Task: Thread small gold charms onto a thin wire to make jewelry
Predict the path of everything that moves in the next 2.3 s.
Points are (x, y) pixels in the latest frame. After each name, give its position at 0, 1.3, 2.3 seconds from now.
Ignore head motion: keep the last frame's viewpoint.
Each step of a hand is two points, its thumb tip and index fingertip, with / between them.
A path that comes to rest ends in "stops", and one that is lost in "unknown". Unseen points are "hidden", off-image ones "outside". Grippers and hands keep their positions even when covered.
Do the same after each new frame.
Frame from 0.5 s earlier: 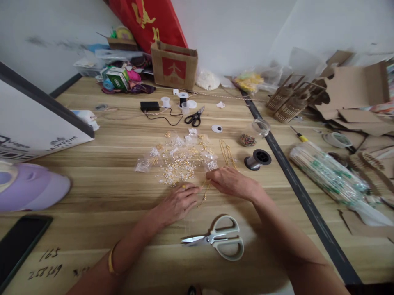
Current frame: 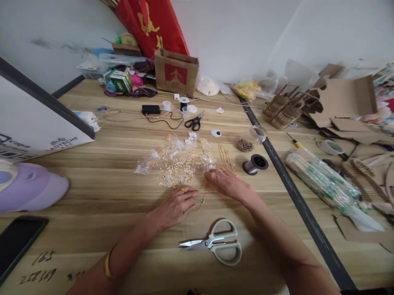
left hand: (195, 206)/(195, 208) (193, 203)/(193, 206) (188, 197)/(190, 199)
right hand: (214, 178)/(212, 181) (209, 175)/(211, 177) (206, 179)/(209, 181)

